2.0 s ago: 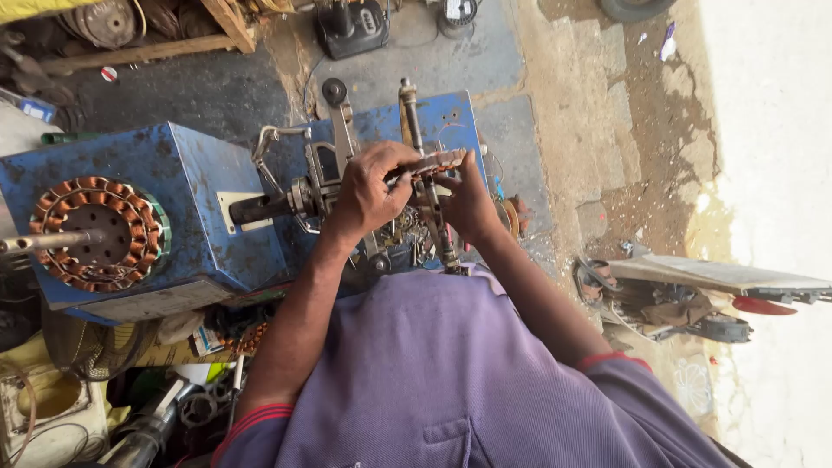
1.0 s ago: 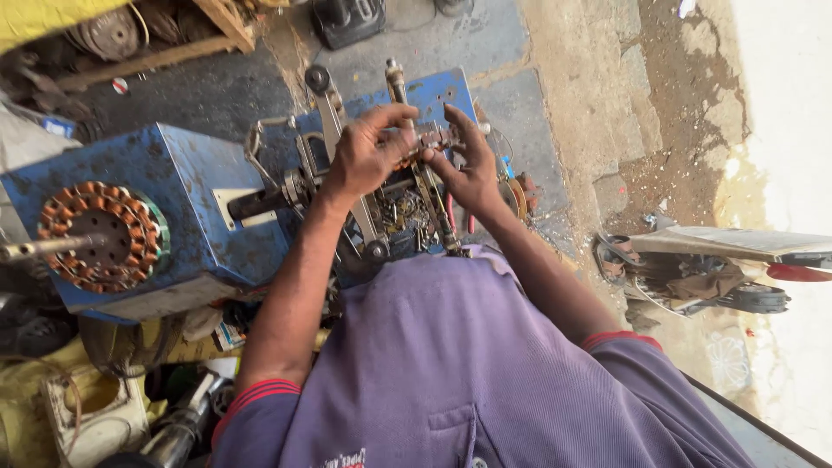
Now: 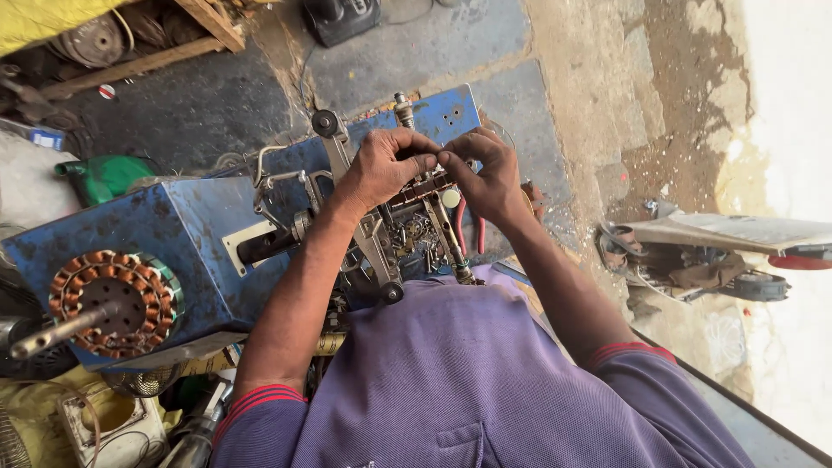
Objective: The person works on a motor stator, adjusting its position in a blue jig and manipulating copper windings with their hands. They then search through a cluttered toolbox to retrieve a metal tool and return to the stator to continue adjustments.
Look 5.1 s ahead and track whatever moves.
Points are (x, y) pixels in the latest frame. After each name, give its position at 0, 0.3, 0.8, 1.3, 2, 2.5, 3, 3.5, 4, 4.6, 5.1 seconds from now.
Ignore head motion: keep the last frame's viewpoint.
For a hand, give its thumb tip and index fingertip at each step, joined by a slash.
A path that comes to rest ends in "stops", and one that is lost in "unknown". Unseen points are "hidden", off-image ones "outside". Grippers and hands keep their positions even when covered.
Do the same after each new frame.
copper-wound stator with white slot insulation: (421, 190) (432, 188) (440, 180) (453, 217) (485, 240) (480, 240) (482, 238) (483, 239) (480, 234) (478, 240) (485, 243)
left hand: (431, 163)/(434, 154) (432, 164)/(432, 161) (437, 167)/(440, 167) (449, 214)/(451, 207) (474, 238)/(494, 229) (482, 246)/(491, 234) (478, 243)/(495, 236) (498, 263)/(514, 220) (475, 217)/(481, 203) (485, 235)/(490, 230) (484, 228)/(506, 224)
right hand: (446, 159)/(450, 156) (477, 170)/(488, 151) (433, 178)/(447, 163) (477, 238)/(456, 171) (527, 275)/(474, 156) (520, 266)/(471, 156) (517, 265)/(469, 162) (512, 259)/(468, 164) (516, 257)/(472, 165) (512, 263)/(468, 168) (525, 259)/(470, 171)

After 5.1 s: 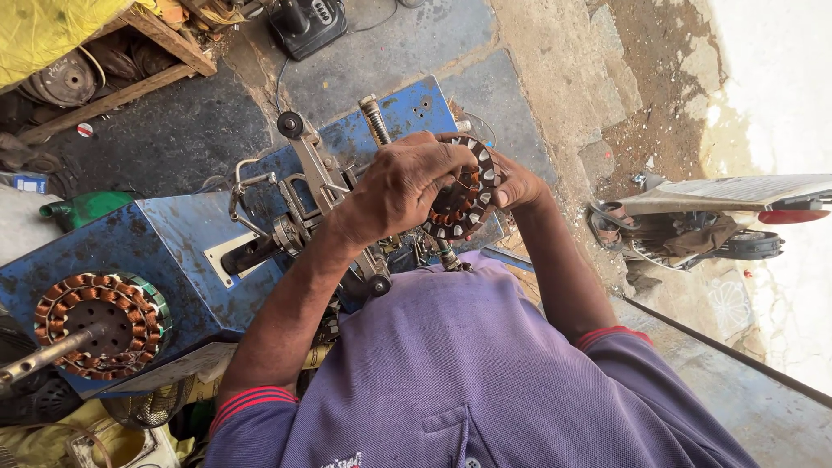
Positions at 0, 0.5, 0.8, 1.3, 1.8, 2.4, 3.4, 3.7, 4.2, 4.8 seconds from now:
copper-wound stator with white slot insulation: (458, 189) (460, 183) (457, 180) (452, 169) (423, 162) (416, 147) (408, 132) (409, 129) (408, 129) (429, 185)
left hand: (453, 175)/(468, 161) (454, 168)/(475, 151) (461, 170)/(480, 149) (453, 160)/(460, 145) (409, 153)/(405, 134) (422, 177)/(396, 121) (401, 142)/(388, 112) (402, 143)/(389, 112) (397, 139)/(374, 95) (420, 207)/(411, 183)
right hand: (500, 201)/(438, 145) (503, 196)/(442, 134) (496, 191)/(439, 136) (482, 176)/(428, 128) (449, 167)/(423, 122) (438, 160)/(421, 125) (422, 138)/(416, 139) (422, 135)/(417, 138) (437, 157)/(432, 152) (454, 202)/(443, 187)

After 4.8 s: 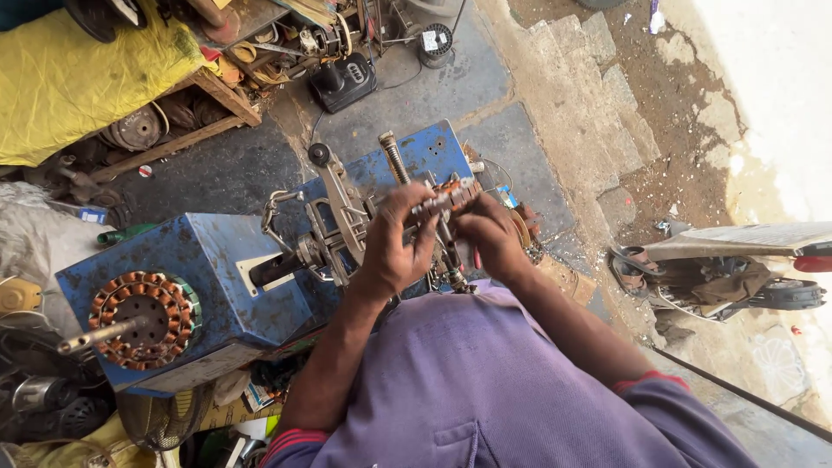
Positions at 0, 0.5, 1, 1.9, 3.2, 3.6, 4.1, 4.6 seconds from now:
copper-wound stator with white slot insulation: (442, 200) (449, 228) (433, 224) (416, 197) (443, 227) (444, 237) (445, 236) (433, 216)
left hand: (433, 217)/(424, 191) (430, 266)/(409, 229) (419, 225)/(411, 205) (442, 249)/(403, 157) (452, 229)/(463, 200) (458, 222)/(464, 195) (452, 228)/(472, 195) (458, 266)/(435, 201)
right hand: (465, 219)/(456, 208) (504, 237)/(442, 201) (476, 235)/(421, 179) (437, 221)/(431, 215) (499, 196)/(434, 208) (490, 203)/(428, 218) (492, 196)/(426, 215) (496, 183)/(443, 186)

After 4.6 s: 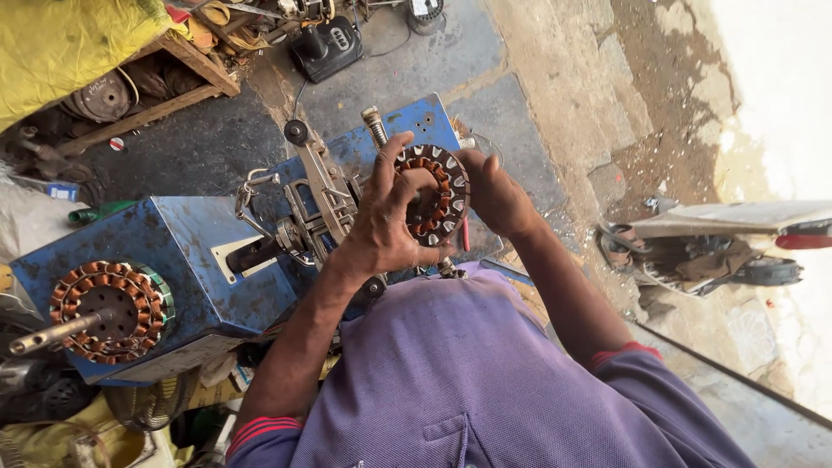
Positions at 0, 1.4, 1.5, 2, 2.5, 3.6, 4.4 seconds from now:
copper-wound stator with white slot insulation: (429, 195) (432, 191) (429, 192) (435, 206) (445, 208) (428, 202) (428, 198)
left hand: (456, 248)/(431, 179) (467, 253)/(438, 185) (459, 241)/(439, 184) (448, 204)/(444, 186) (449, 203)/(451, 187) (448, 248)/(428, 180) (456, 241)/(429, 187)
right hand: (496, 159)/(439, 161) (481, 199)/(432, 139) (483, 191)/(425, 142) (489, 186)/(427, 150) (500, 182)/(431, 154) (475, 191)/(436, 164) (472, 194)/(471, 192)

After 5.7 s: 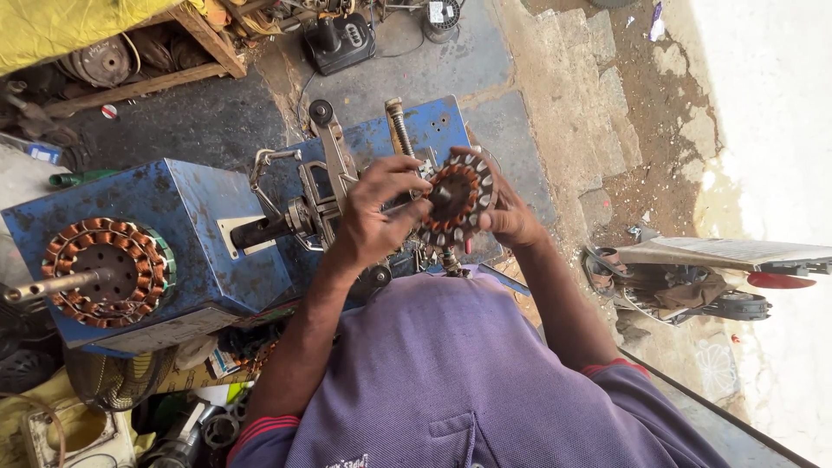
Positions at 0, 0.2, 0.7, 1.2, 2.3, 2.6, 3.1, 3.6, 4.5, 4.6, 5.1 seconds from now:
copper-wound stator with white slot insulation: (455, 200) (445, 225) (449, 241) (442, 200) (401, 189) (404, 183) (398, 183) (384, 170) (363, 171) stops
left hand: (431, 205)/(427, 184) (460, 231)/(457, 205) (461, 220)/(452, 208) (400, 176)/(401, 167) (385, 216)/(388, 189) (385, 210)/(388, 182) (378, 211)/(381, 180) (356, 194)/(355, 161) (260, 270)/(257, 260) (276, 280)/(272, 273) (314, 280)/(297, 277)
right hand: (482, 224)/(454, 147) (492, 245)/(433, 171) (501, 253)/(436, 185) (471, 222)/(442, 159) (410, 189)/(414, 173) (411, 184)/(413, 171) (406, 187)/(413, 162) (391, 160)/(379, 167) (375, 211)/(399, 140) (376, 212)/(399, 140) (381, 202)/(377, 148)

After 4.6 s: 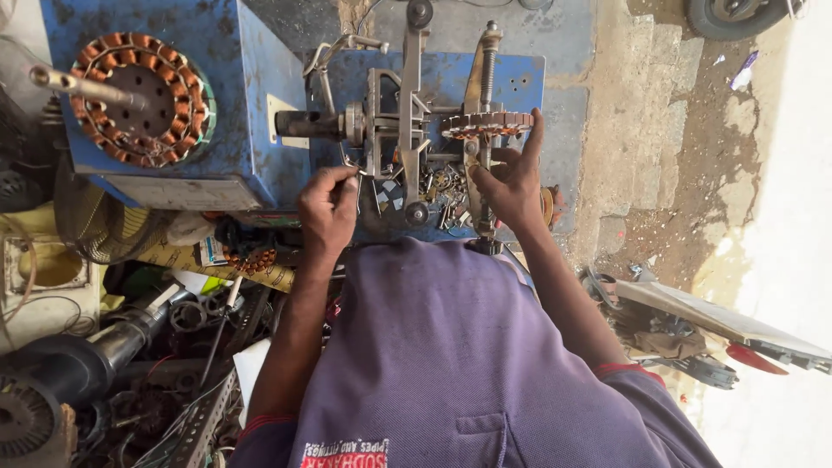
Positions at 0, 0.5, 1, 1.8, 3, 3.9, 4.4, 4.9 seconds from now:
small steel spanner: hidden hidden (338, 190) (369, 197) hidden (392, 95) (403, 64) hidden
bent metal wire-guide arm: (328, 52) (328, 52) (328, 52) (328, 52) (394, 66) (409, 86) (418, 98) (477, 122)
metal winding head with black-knobbed crossbar: (397, 124) (397, 124) (391, 122) (395, 122) (421, 151) (423, 144) (417, 145) (418, 157)
left hand: (355, 180)/(355, 172) (369, 191)/(355, 180) (343, 191)/(341, 191) (369, 201)/(354, 162) (398, 82)/(391, 90) (391, 113)/(388, 106) (410, 102)/(413, 90) (419, 98)/(422, 88)
right hand: (480, 171)/(546, 116) (495, 167)/(535, 117) (385, 207)/(384, 177) (384, 206)/(380, 186) (453, 121)/(444, 98) (429, 130)/(430, 111) (440, 137)/(429, 122) (601, 97)/(492, 110)

